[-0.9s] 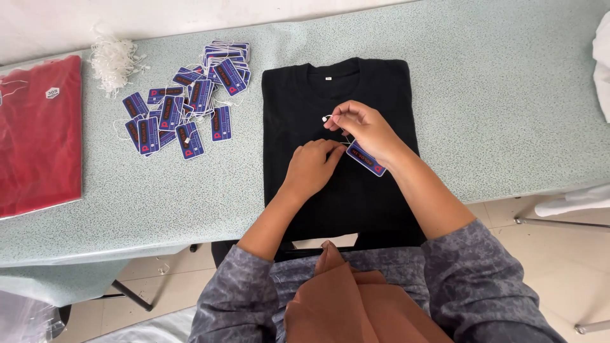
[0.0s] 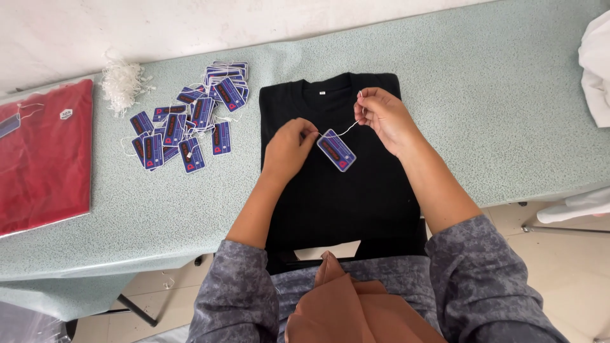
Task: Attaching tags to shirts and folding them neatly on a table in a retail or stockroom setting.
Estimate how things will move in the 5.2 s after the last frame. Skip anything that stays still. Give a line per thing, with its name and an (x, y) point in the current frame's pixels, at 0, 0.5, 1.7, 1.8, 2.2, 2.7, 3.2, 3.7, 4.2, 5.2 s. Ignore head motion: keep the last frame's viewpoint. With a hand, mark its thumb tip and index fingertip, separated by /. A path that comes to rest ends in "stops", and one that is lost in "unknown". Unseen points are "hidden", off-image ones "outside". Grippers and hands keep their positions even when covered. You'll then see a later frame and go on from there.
blue hang tag with string: (336, 151) (333, 146) (313, 130) (317, 127) (325, 133) stops
left hand: (317, 136)/(314, 132) (312, 103)/(313, 99) (298, 74)/(297, 76) (301, 71)/(300, 73) (299, 72)/(297, 73) (314, 92)/(314, 86) (315, 96)/(313, 94) stops
right hand: (358, 101)/(358, 97) (331, 127)/(329, 119) (316, 113)/(312, 108) (311, 117)/(310, 108) (319, 121)/(325, 120) (335, 88)/(336, 85) stops

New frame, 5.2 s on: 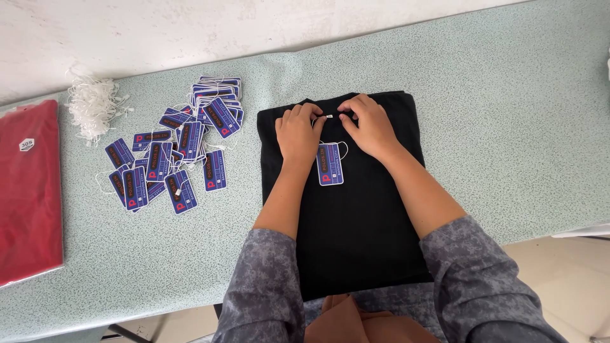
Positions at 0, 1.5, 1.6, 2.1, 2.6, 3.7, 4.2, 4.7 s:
folded black T-shirt: (346, 192) (352, 210) (348, 217) (345, 226) (349, 223) outside (601, 156) (601, 156)
blue hang tag with string: (330, 164) hidden (257, 135) (243, 174) (228, 216) (228, 216) (228, 216) hidden
pile of blue hang tags: (177, 147) (177, 147) (177, 147) (177, 147) (177, 147) (177, 147) (177, 147) (164, 141)
left hand: (323, 119)/(318, 116) (304, 234)/(277, 210) (305, 234)/(278, 210) (251, 170)/(248, 160) (290, 222)/(260, 216) (523, 300)/(524, 268) (349, 266)/(324, 234) (211, 159)/(204, 142)
right hand: (342, 116)/(341, 110) (241, 129)/(243, 128) (248, 124)/(252, 122) (317, 173)/(315, 164) (383, 195)/(411, 178) (561, 151)/(587, 127) (359, 233)/(367, 193) (354, 236)/(359, 201)

